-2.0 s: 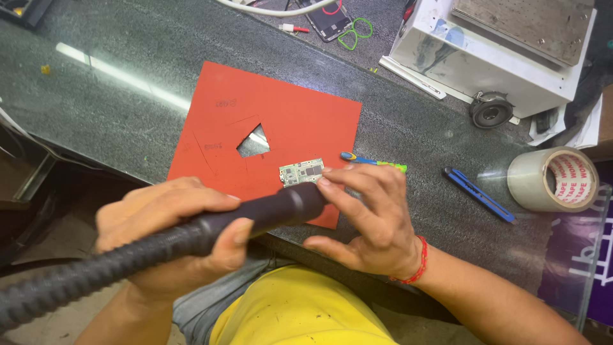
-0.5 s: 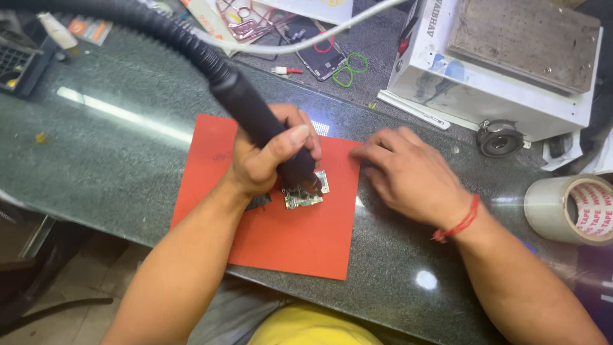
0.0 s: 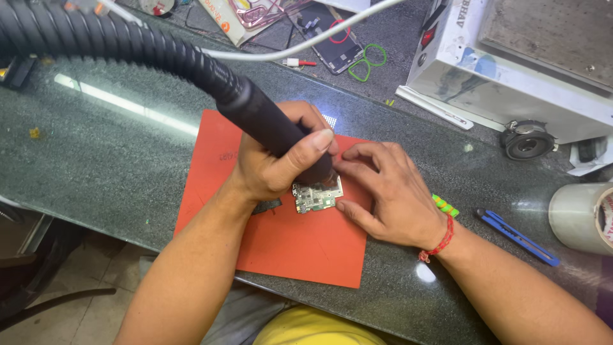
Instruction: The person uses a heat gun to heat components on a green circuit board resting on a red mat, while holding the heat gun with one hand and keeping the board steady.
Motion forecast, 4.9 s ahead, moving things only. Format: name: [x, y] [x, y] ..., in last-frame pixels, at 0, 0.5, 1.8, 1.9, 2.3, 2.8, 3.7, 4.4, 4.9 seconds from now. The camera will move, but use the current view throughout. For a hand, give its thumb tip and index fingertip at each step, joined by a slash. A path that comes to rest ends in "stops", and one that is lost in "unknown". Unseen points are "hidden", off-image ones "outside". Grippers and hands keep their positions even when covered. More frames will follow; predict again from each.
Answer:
black heat gun with ribbed hose: [276, 132] [277, 135] [275, 138] [273, 137] [268, 135] [273, 137] [231, 252] [234, 246] [239, 254]
small green circuit board: [317, 195] [319, 199] [317, 201] [317, 201] [316, 217] [319, 223] [321, 227] stops
left hand: [323, 139]/[323, 148] [326, 148]/[323, 156] [325, 155]/[318, 162] [324, 150]/[319, 159] [318, 156]/[313, 165] [326, 156]/[320, 171] [266, 246]/[280, 225] [277, 236]/[281, 217] [282, 250]/[289, 227]
right hand: [341, 206]/[338, 164] [341, 207]/[335, 177] [340, 209]/[332, 177] [340, 210]/[333, 179] [341, 226]/[333, 196] [342, 233]/[339, 203] [340, 240]/[333, 210] stops

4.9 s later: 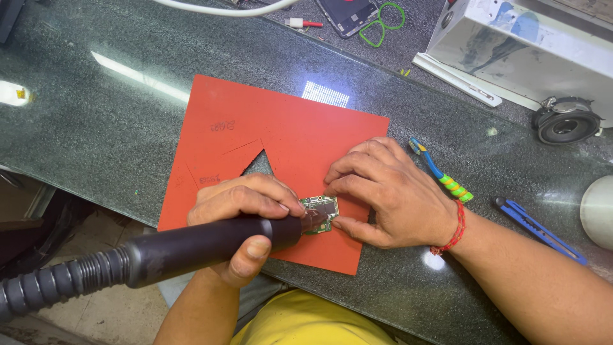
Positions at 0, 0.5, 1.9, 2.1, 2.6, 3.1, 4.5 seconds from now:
black heat gun with ribbed hose: [220, 242] [219, 245] [212, 254] [216, 252] [217, 260] [210, 251] [196, 264]
left hand: [265, 242]/[279, 213] [266, 247]/[278, 214] [259, 252]/[272, 219] [267, 245]/[276, 213] [267, 261]/[278, 224] [258, 245]/[272, 211] [234, 259]/[254, 214]

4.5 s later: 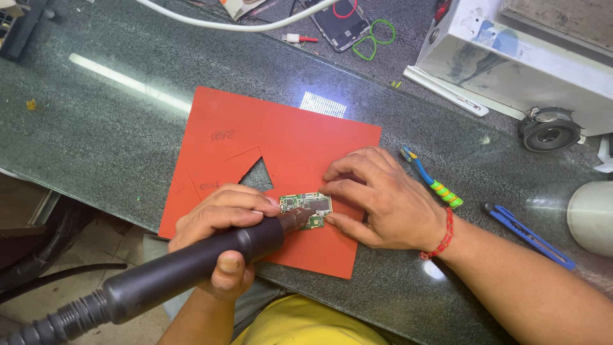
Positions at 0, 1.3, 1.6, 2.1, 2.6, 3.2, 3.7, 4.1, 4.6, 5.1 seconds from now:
black heat gun with ribbed hose: [201, 263] [217, 261] [216, 264] [222, 265] [225, 268] [220, 264] [230, 263] [231, 262] [237, 268] [239, 266]
left hand: [237, 257]/[256, 216] [249, 262]/[261, 210] [249, 262]/[260, 215] [260, 275]/[269, 219] [267, 275]/[268, 218] [262, 272]/[266, 218] [276, 277]/[273, 216] [275, 277]/[273, 216] [282, 296]/[281, 222] [285, 291]/[281, 219]

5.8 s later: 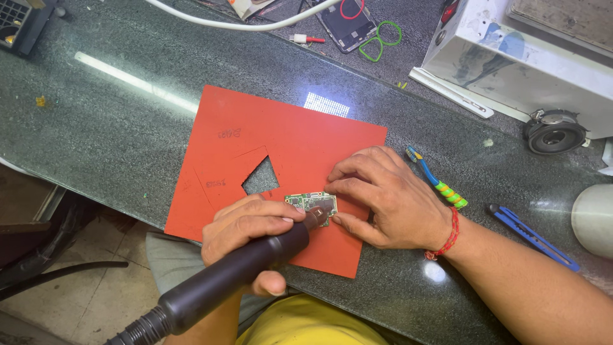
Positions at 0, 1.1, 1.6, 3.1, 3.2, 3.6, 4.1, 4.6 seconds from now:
black heat gun with ribbed hose: [241, 268] [241, 263] [241, 262] [255, 248] [256, 247] [260, 250] [259, 256] [263, 256]
small green circuit board: [311, 209] [311, 208] [310, 207] [324, 191] [329, 189] [327, 190] stops
left hand: [284, 291]/[285, 221] [286, 287]/[283, 215] [286, 282]/[281, 215] [292, 278]/[286, 214] [292, 276]/[286, 218] [292, 281]/[289, 221] [298, 285]/[288, 219] [304, 287]/[291, 220]
right hand: [340, 219]/[332, 190] [338, 220]/[330, 189] [337, 219]/[329, 188] [346, 206]/[337, 178] [349, 203]/[341, 175] [346, 202]/[338, 175] stops

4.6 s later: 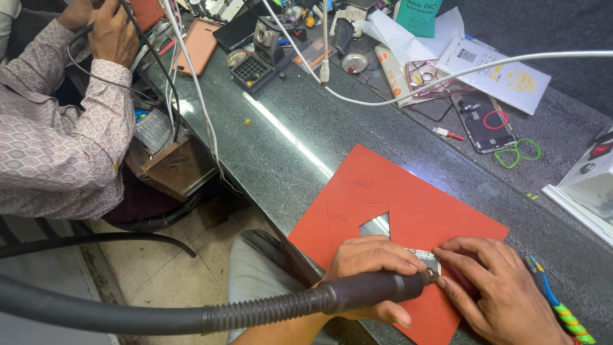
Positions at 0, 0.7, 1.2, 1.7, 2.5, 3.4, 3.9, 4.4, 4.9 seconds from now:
black heat gun with ribbed hose: [377, 288] [364, 284] [365, 284] [364, 284] [362, 291] [367, 287] [365, 283] [362, 281] [360, 277]
left hand: [410, 329]/[408, 270] [406, 323]/[402, 262] [409, 324]/[403, 260] [412, 323]/[402, 260] [404, 333]/[401, 267] [410, 327]/[404, 261] [407, 325]/[401, 261] [405, 320]/[399, 260] [403, 316]/[398, 259]

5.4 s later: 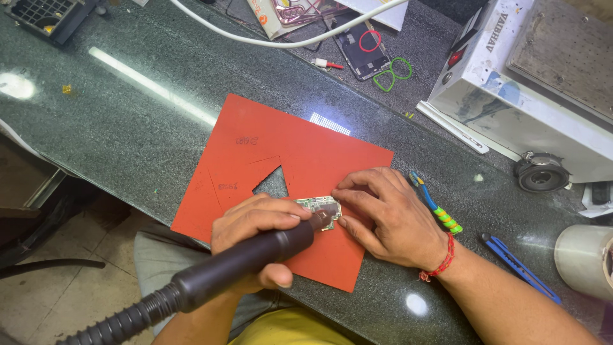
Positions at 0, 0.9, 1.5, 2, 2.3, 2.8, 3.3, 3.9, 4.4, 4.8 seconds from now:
black heat gun with ribbed hose: [252, 256] [254, 255] [251, 258] [245, 269] [245, 268] [248, 272] [249, 276] [247, 269] stops
left hand: [294, 286]/[293, 219] [286, 274]/[290, 216] [298, 279]/[293, 214] [295, 291]/[286, 223] [292, 285]/[284, 222] [292, 298]/[288, 226] [293, 309]/[291, 231] [294, 301]/[287, 228] [292, 308]/[286, 229] [284, 293]/[283, 225]

